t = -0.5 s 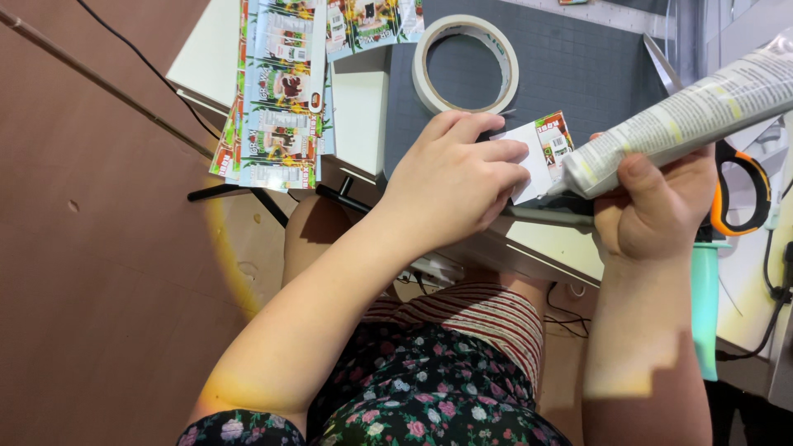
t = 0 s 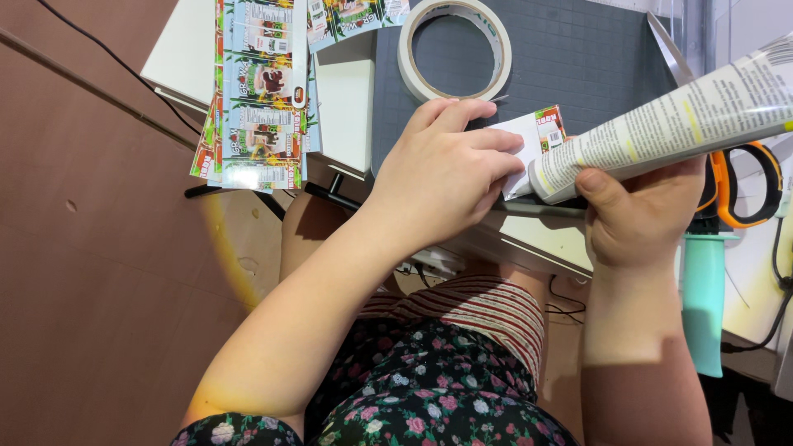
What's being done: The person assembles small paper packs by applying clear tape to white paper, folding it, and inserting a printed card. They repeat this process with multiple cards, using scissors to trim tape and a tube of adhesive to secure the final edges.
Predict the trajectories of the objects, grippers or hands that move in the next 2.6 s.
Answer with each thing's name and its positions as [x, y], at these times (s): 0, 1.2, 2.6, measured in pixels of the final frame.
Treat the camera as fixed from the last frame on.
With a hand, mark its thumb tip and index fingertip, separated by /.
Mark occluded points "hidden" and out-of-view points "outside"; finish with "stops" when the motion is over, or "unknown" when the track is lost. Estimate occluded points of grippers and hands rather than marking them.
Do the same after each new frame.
white adhesive tube: [667, 129] [666, 158] [670, 153]
left hand: [505, 176]/[516, 171] [504, 170]/[509, 175] [519, 168]/[507, 159]
right hand: [585, 169]/[653, 119] [609, 190]/[654, 136] [642, 174]/[699, 130]

